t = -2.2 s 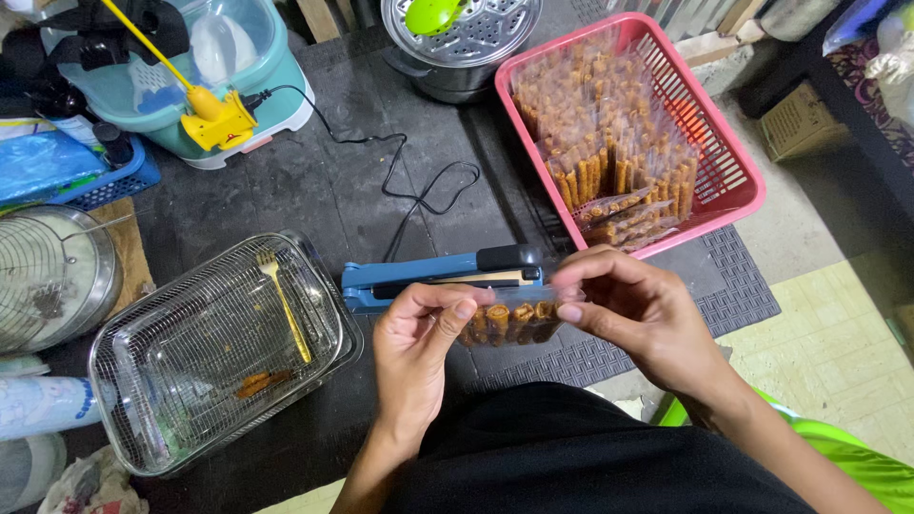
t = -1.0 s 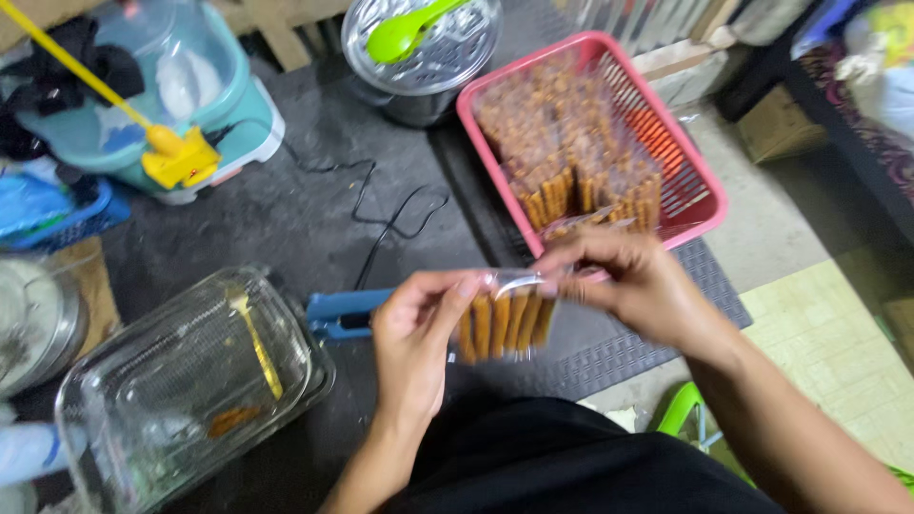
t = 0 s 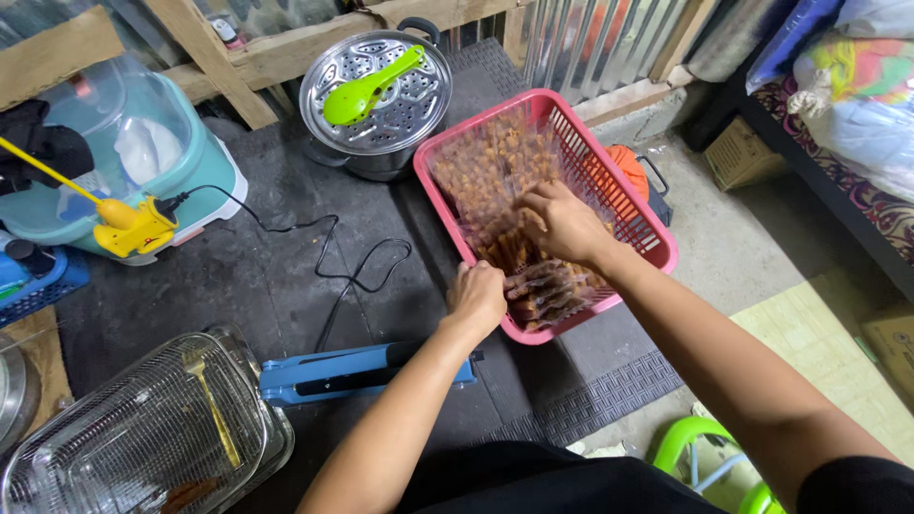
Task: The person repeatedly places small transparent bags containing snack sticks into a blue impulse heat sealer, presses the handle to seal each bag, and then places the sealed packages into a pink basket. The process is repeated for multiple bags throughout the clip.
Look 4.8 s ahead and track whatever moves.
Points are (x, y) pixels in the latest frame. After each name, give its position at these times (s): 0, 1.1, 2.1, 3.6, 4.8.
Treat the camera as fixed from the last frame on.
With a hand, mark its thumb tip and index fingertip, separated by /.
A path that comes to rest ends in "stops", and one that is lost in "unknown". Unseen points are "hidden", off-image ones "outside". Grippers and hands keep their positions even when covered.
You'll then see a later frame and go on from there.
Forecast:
clear bag of snack sticks: hidden (446, 333) (406, 431) (397, 413) (399, 416)
blue impulse heat sealer: (364, 371) (364, 371) (364, 371) (340, 395) (358, 382)
left hand: (495, 298)/(499, 289) (447, 353)/(450, 333) (388, 449)/(397, 432) (376, 418)/(387, 410) (378, 421)/(388, 411)
right hand: (527, 227)/(519, 210) (467, 332)/(461, 282) (423, 427)/(419, 424) (397, 323)/(384, 306) (429, 327)/(407, 318)

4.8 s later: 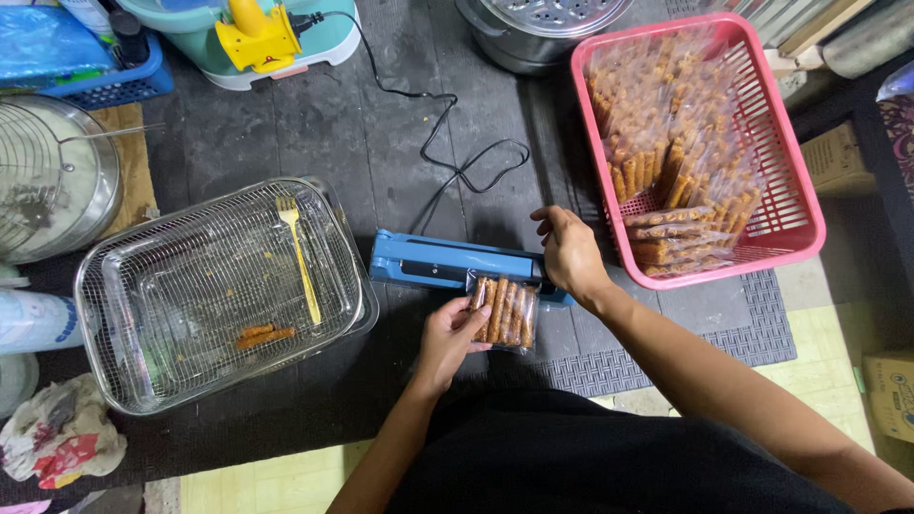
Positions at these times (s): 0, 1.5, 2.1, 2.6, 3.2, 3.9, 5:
clear bag of snack sticks: (504, 311) (503, 311) (504, 311) (534, 350) (570, 342) (734, 170) (667, 199)
left hand: (485, 309)/(490, 304) (484, 310)/(487, 304) (484, 313)/(490, 306) (513, 357)/(521, 342) (554, 366)/(558, 327) (726, 161)/(726, 139) (605, 154)/(598, 131)
right hand: (561, 233)/(537, 217) (564, 237)/(540, 222) (583, 195)/(582, 177) (643, 298)/(638, 281) (635, 355)/(628, 340) (790, 179)/(799, 146) (682, 140)/(680, 131)

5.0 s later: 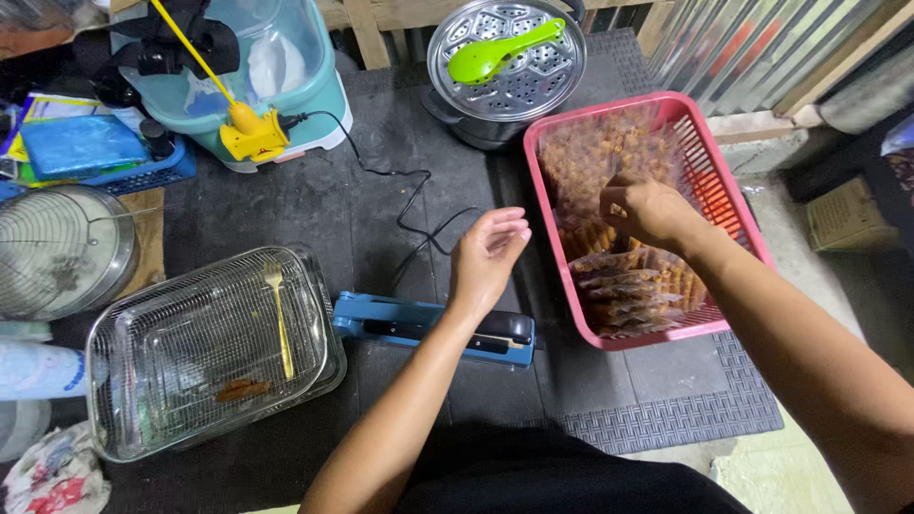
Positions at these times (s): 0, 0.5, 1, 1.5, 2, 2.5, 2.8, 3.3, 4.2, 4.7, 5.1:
clear bag of snack sticks: hidden (552, 263) (493, 371) (460, 425) (467, 423) (463, 423) (463, 413) (465, 409) (464, 388) (467, 377) (463, 378)
left hand: (525, 235)/(520, 215) (557, 268)/(545, 241) (475, 395)/(474, 351) (448, 436)/(456, 423) (456, 433)/(461, 422) (459, 430)/(463, 417) (454, 424)/(459, 413) (453, 420)/(459, 408) (450, 390)/(461, 384) (453, 370)/(463, 367) (448, 369)/(459, 371)
right hand: (607, 216)/(605, 208) (598, 247)/(603, 227) (521, 391)/(517, 364) (487, 411)/(480, 387) (492, 364)/(471, 359) (450, 391)/(448, 380) (472, 380)/(466, 366) (492, 377)/(485, 362) (517, 329)/(518, 323) (462, 298)/(468, 288) (480, 288)/(483, 278)

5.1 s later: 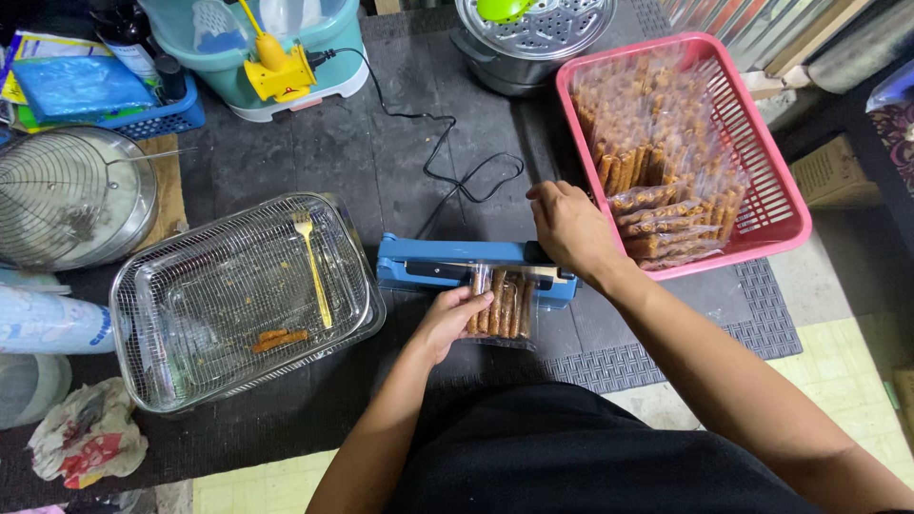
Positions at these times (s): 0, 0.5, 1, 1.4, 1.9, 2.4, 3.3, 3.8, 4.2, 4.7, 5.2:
clear bag of snack sticks: (501, 304) (498, 309) (499, 311) (499, 309) (500, 308) (498, 308) (498, 307) (502, 317) (535, 332) (570, 318) (587, 316)
left hand: (488, 295)/(495, 299) (486, 298)/(492, 301) (488, 299)/(494, 303) (487, 299)/(492, 305) (487, 299)/(492, 305) (487, 297)/(492, 305) (487, 298)/(492, 305) (488, 312)/(495, 313) (519, 333)/(528, 326) (554, 336)/(559, 297) (560, 313)/(565, 300)
right hand: (534, 204)/(534, 196) (539, 218)/(530, 212) (548, 230)/(532, 225) (545, 229)/(531, 227) (546, 228)/(533, 229) (546, 228)/(533, 228) (546, 228)/(534, 227) (593, 172)/(586, 157) (636, 269)/(632, 244) (619, 315)/(617, 313) (616, 323)/(618, 317)

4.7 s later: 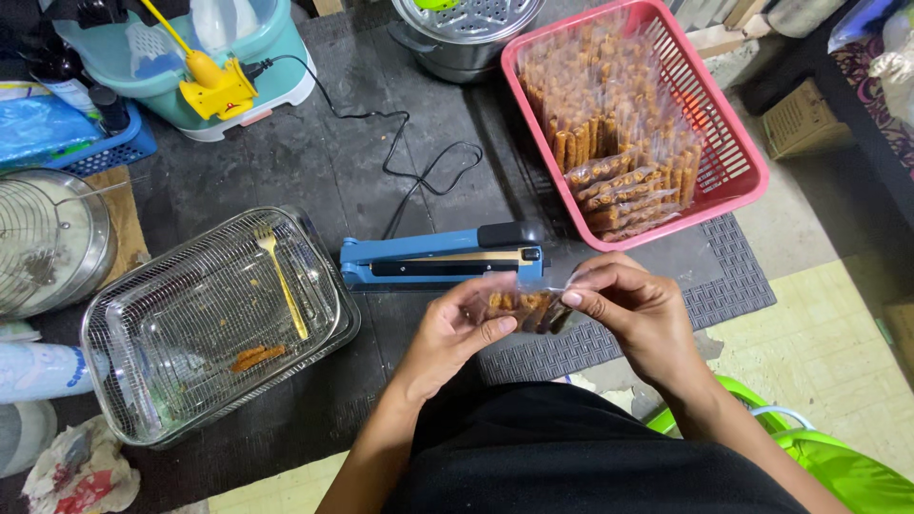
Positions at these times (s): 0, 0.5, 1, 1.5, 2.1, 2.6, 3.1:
clear bag of snack sticks: (526, 307) (539, 304) (568, 286) (647, 112) (595, 165) hidden hidden
left hand: (510, 326)/(513, 287) (512, 304)/(516, 290) (545, 284)/(546, 270) (625, 118)/(624, 104) (563, 138)/(548, 121) (311, 255)/(294, 250) (256, 381)/(263, 377)
right hand: (573, 298)/(571, 296) (568, 307)/(570, 301) (591, 285)/(585, 271) (666, 112)/(658, 93) (608, 171)/(602, 164) (572, 129)/(555, 98) (427, 271)/(397, 251)

